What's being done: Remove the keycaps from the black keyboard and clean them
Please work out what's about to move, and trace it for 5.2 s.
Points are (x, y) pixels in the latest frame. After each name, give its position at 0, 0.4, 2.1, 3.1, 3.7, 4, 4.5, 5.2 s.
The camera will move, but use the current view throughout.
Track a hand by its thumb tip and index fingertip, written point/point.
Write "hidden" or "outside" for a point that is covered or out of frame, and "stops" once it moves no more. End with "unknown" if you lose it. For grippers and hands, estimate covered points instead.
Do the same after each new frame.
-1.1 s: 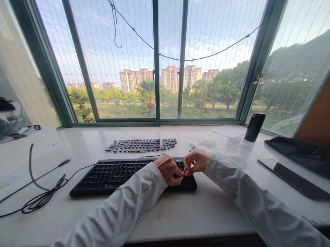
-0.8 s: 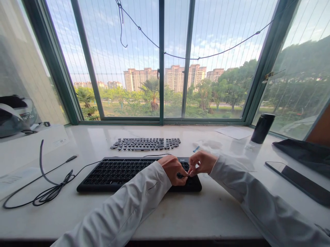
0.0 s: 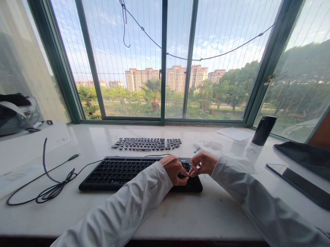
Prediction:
left hand: (187, 178)/(189, 179) (187, 178)/(188, 179) (187, 179)/(187, 179) (186, 182)/(184, 183) (185, 177)/(183, 177) (184, 166)/(180, 168) (176, 157)/(174, 158) (177, 156)/(174, 158)
right hand: (191, 178)/(198, 173) (192, 178)/(198, 171) (192, 178)/(198, 171) (193, 178)/(200, 173) (191, 175)/(201, 174) (192, 176)/(203, 173) (188, 151)/(190, 148) (180, 144)/(181, 143)

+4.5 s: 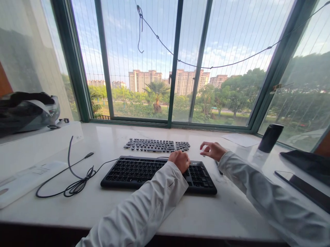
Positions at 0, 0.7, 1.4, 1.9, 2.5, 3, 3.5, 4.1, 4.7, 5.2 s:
black keycap: hidden hidden (189, 145) (198, 147) (197, 161) (199, 161) (199, 162) (200, 160) (200, 161) (201, 165)
left hand: (189, 159)/(186, 161) (190, 159)/(187, 161) (189, 157)/(186, 159) (190, 156)/(186, 158) (197, 164)/(197, 160) (201, 163)/(197, 161) (200, 163)/(199, 160) (201, 162)/(201, 159) (200, 163)/(201, 159) (202, 166)/(200, 165)
right hand: (200, 155)/(201, 151) (189, 148)/(190, 146) (191, 145)/(191, 146) (200, 148)/(199, 148) (200, 162)/(198, 162) (201, 161)/(199, 161) (201, 162)/(199, 161) (202, 162)/(200, 160) (202, 163)/(200, 160) (203, 166)/(202, 165)

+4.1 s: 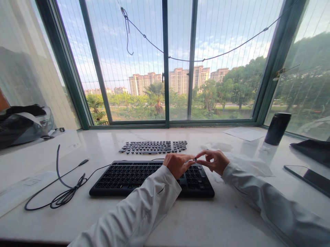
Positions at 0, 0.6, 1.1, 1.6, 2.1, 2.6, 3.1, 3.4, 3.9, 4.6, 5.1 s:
black keycap: (195, 160) (195, 160) (197, 165) (199, 175) (198, 176) (198, 176) (199, 176) hidden hidden hidden hidden
left hand: (195, 162)/(196, 158) (195, 163)/(196, 159) (196, 166)/(196, 164) (198, 176)/(198, 175) (196, 177)/(198, 176) (195, 177)/(197, 175) (198, 178)/(192, 179) (199, 181)/(190, 181) (191, 165)/(188, 166) (186, 159)/(183, 163) (187, 160)/(184, 163)
right hand: (197, 162)/(196, 159) (197, 162)/(196, 159) (199, 166)/(199, 164) (200, 176)/(200, 172) (201, 177)/(199, 172) (200, 177)/(200, 173) (202, 177)/(202, 178) (203, 178)/(204, 179) (198, 173)/(198, 173) (191, 146)/(193, 144) (188, 143)/(190, 144)

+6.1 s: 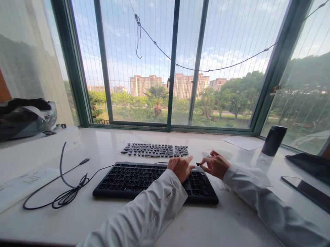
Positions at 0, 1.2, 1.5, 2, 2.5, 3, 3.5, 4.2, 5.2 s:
black keycap: (198, 164) (198, 168) (198, 166) (199, 165) (198, 166) (199, 172) (199, 175) stops
left hand: (196, 167)/(193, 157) (201, 170)/(198, 167) (200, 169)/(200, 166) (199, 168)/(200, 164) (199, 168)/(198, 162) (196, 171)/(196, 171) (197, 175)/(196, 177) (196, 176)/(195, 180) (196, 179)/(202, 178)
right hand: (200, 167)/(200, 166) (201, 169)/(199, 168) (201, 168)/(198, 165) (202, 167)/(200, 163) (201, 168)/(200, 163) (201, 174)/(199, 170) (202, 177)/(200, 174) stops

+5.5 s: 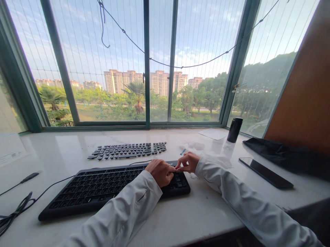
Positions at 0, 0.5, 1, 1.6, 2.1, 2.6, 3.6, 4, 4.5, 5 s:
black keycap: hidden hidden hidden hidden hidden hidden hidden (168, 141) (173, 164) (173, 165)
left hand: (171, 174)/(177, 172) (171, 173)/(176, 172) (171, 175)/(176, 172) (174, 172)/(173, 172) (174, 172)/(171, 173) (167, 166)/(165, 169) (166, 164)/(165, 166) (165, 163)/(165, 166) (169, 163)/(170, 163) (172, 165)/(172, 167)
right hand: (176, 172)/(177, 169) (176, 172)/(176, 170) (176, 171)/(176, 170) (176, 172)/(178, 170) (177, 172)/(179, 172) (177, 169)/(176, 170) (166, 143)/(166, 140) (169, 142)/(169, 141) (175, 166)/(174, 164) (175, 165)/(173, 164)

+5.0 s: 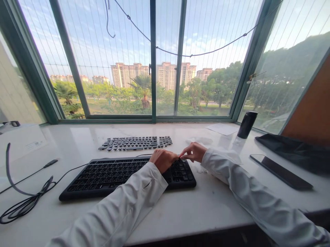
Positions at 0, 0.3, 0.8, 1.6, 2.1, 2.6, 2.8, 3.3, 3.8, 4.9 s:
black keycap: hidden hidden hidden hidden hidden hidden hidden (168, 135) (177, 136) (178, 153)
left hand: (179, 158)/(178, 160) (179, 160)/(176, 162) (176, 163)/(177, 164) (173, 159)/(170, 161) (173, 159)/(171, 161) stops
right hand: (181, 158)/(179, 157) (181, 161)/(179, 158) (183, 161)/(182, 162) (184, 162)/(182, 162) (182, 144)/(181, 143) (172, 136)/(173, 135) (168, 136)/(169, 134) (167, 135)/(169, 134) (176, 135)/(177, 135) (178, 152)/(177, 153)

